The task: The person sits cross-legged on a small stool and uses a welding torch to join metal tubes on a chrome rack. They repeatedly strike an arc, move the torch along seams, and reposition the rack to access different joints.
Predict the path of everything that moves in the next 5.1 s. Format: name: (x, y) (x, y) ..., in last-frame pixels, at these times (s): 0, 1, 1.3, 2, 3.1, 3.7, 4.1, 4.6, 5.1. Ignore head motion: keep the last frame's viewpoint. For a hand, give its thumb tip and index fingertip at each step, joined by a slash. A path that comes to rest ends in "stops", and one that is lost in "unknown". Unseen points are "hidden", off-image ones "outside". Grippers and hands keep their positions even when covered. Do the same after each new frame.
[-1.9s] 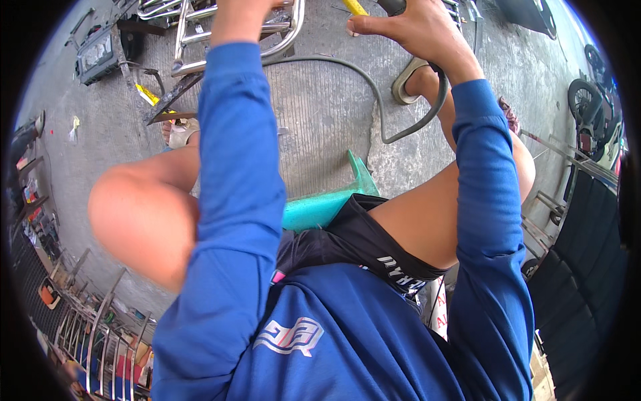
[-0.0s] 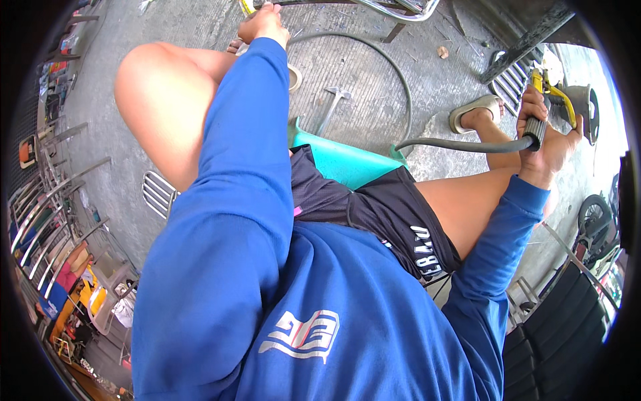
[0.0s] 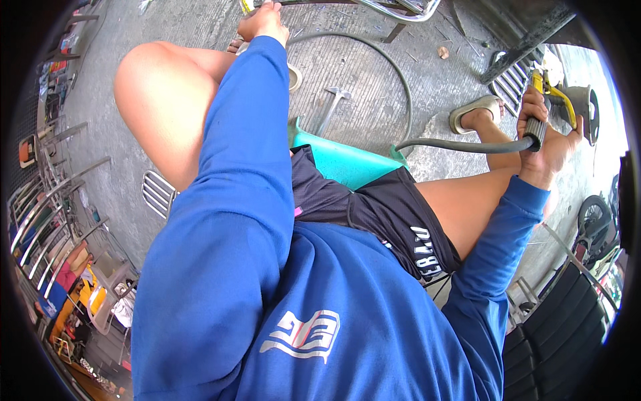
yellow electrode holder with cable: (538, 105) (533, 100) (534, 98) (537, 107) (527, 95) (530, 102) (503, 74) (457, 58) (456, 58)
left hand: (269, 5)/(271, 5) (278, 5)/(272, 18) (275, 3)/(273, 12) (287, 56)/(280, 54) (278, 52)/(280, 55) (344, 46)/(336, 37) outside outside outside
right hand: (577, 116)/(539, 85) (573, 109)/(531, 81) (574, 110)/(530, 79) (573, 116)/(533, 89) (558, 105)/(522, 85) (556, 108)/(530, 89) (507, 90)/(491, 70) (463, 58)/(442, 54) (464, 63)/(444, 60)

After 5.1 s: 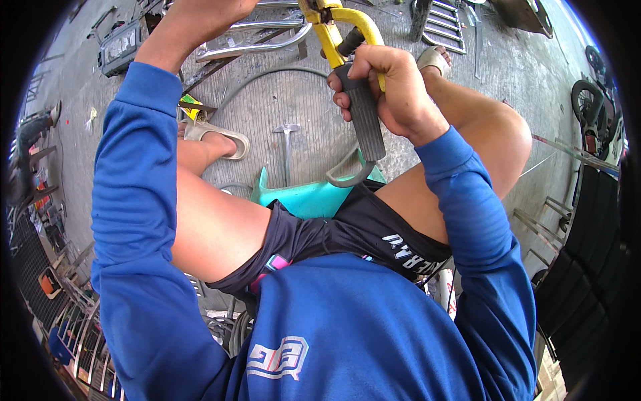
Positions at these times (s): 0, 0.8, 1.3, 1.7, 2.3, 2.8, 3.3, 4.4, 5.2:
yellow electrode holder with cable: (343, 62) (349, 55) (364, 47) (366, 46) (370, 47) (366, 43) (444, 30) (419, 17) outside
left hand: outside outside outside outside outside outside (139, 87)/(138, 89) (188, 85)/(196, 100) (192, 45)/(198, 63)
right hand: (351, 64)/(334, 70) (363, 58)/(348, 63) (372, 54)/(360, 45) (376, 47)/(363, 48) (375, 46)/(366, 47) (370, 43)/(363, 40) (452, 10)/(427, 15) (397, 40)/(432, 0) outside

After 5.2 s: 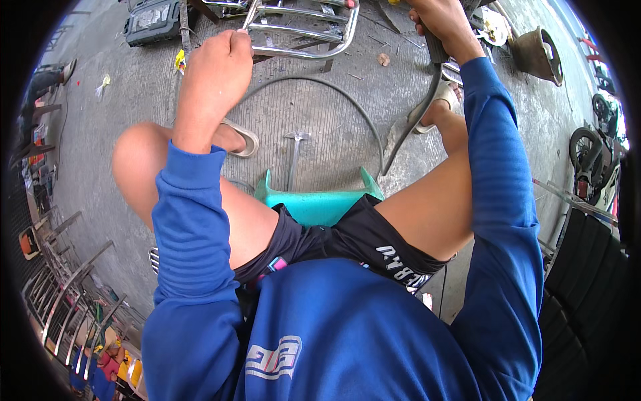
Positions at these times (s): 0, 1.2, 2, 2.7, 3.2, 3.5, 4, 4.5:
yellow electrode holder with cable: (426, 15) outside outside outside outside (418, 5) (412, 6) (424, 53)
short filler rod: hidden (348, 40) (351, 39) (347, 42) (336, 49) (335, 49) (341, 58) (331, 47)
left hand: (243, 35)/(240, 54) (338, 53)/(339, 55) (340, 54)/(340, 53) (332, 50)/(336, 59) (331, 54)/(331, 57) (331, 56)/(330, 59) (344, 70)/(336, 71) (337, 68)/(330, 71)
right hand: outside (372, 15)/outside (373, 18)/outside (374, 14)/outside (374, 17)/outside outside/(409, 1) outside outside

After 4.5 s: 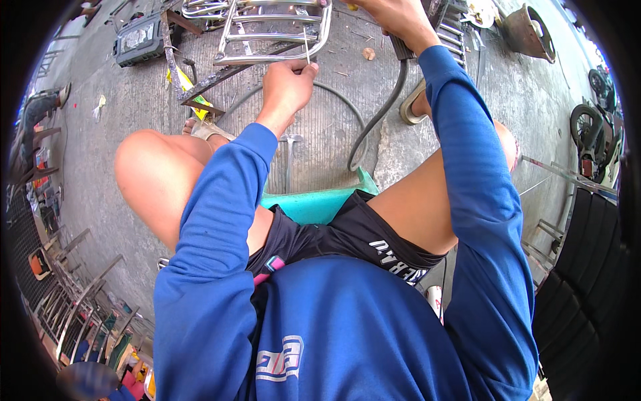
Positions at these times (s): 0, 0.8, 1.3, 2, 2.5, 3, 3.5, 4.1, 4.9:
yellow electrode holder with cable: (399, 42) (446, 101) (432, 126) (415, 123) (411, 121) (411, 123) (409, 124) (414, 117) (435, 121)
left hand: (315, 68)/(310, 72) (300, 66)/(303, 71) (307, 64)/(302, 68) (312, 66)/(307, 69) (311, 69)/(308, 73) (308, 64)/(305, 68) (310, 65)/(305, 68) (310, 66)/(304, 66) (301, 61)/(299, 70)
right hand: outside (401, 109)/(459, 48) (388, 149)/(445, 101) (374, 150)/(427, 102) (371, 151)/(424, 101) (369, 152)/(419, 98) (368, 153)/(416, 98) (380, 137)/(427, 98) (433, 103)/(429, 102)

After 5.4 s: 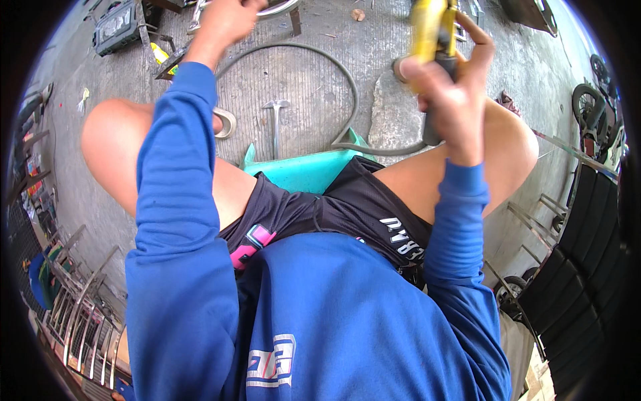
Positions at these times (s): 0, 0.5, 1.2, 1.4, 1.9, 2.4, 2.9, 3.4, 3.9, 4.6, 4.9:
yellow electrode holder with cable: (439, 48) (372, 48) outside outside outside outside outside outside (425, 50) (415, 53) (407, 52)
short filler rod: hidden hidden (277, 4) (283, 1) (289, 11) (285, 10) (286, 10) (285, 3) (294, 9) stops
left hand: outside (265, 4)/(257, 14) (272, 23)/(261, 34) (278, 20)/(270, 32) (284, 24)/(274, 35) (282, 24)/(273, 37) (283, 25)/(273, 37) (283, 18)/(278, 32) (294, 16)/(289, 29) (289, 17)/(284, 29) (287, 21)/(286, 24)
right hand: (410, 57)/(451, 21) (339, 93)/(386, 15) outside outside outside outside outside outside (375, 83)/(436, 27) (374, 92)/(423, 28) (368, 94)/(418, 28)

